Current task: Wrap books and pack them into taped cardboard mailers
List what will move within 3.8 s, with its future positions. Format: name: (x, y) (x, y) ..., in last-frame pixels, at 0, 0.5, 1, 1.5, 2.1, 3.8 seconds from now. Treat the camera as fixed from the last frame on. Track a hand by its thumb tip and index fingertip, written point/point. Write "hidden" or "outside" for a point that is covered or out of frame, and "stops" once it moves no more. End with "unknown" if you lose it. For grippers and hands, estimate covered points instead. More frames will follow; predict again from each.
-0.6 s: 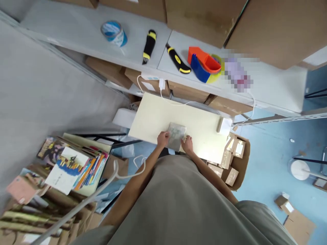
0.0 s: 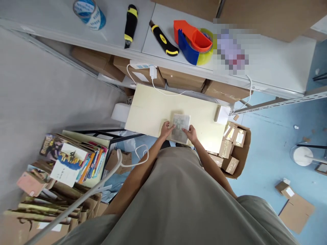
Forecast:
book wrapped in white foam: (180, 128) (185, 109) (181, 105) (166, 118) (148, 97) (142, 99)
left hand: (176, 125)/(172, 122) (179, 110)/(176, 108) (185, 120)/(183, 111) (159, 119)/(163, 116) (154, 111)/(153, 106) (137, 104)/(140, 101)
right hand: (182, 127)/(187, 129) (190, 110)/(193, 109) (177, 110)/(178, 106) (176, 117)/(173, 118) (139, 108)/(152, 100) (149, 105)/(152, 103)

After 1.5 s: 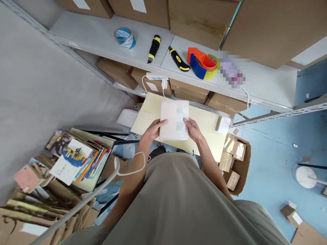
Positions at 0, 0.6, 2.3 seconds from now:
book wrapped in white foam: (174, 120) (162, 101) (152, 105)
left hand: (168, 120)/(170, 120) (164, 114)/(163, 110) (145, 109)/(149, 107)
right hand: (183, 119)/(179, 121) (152, 109)/(163, 105) (157, 111)/(159, 110)

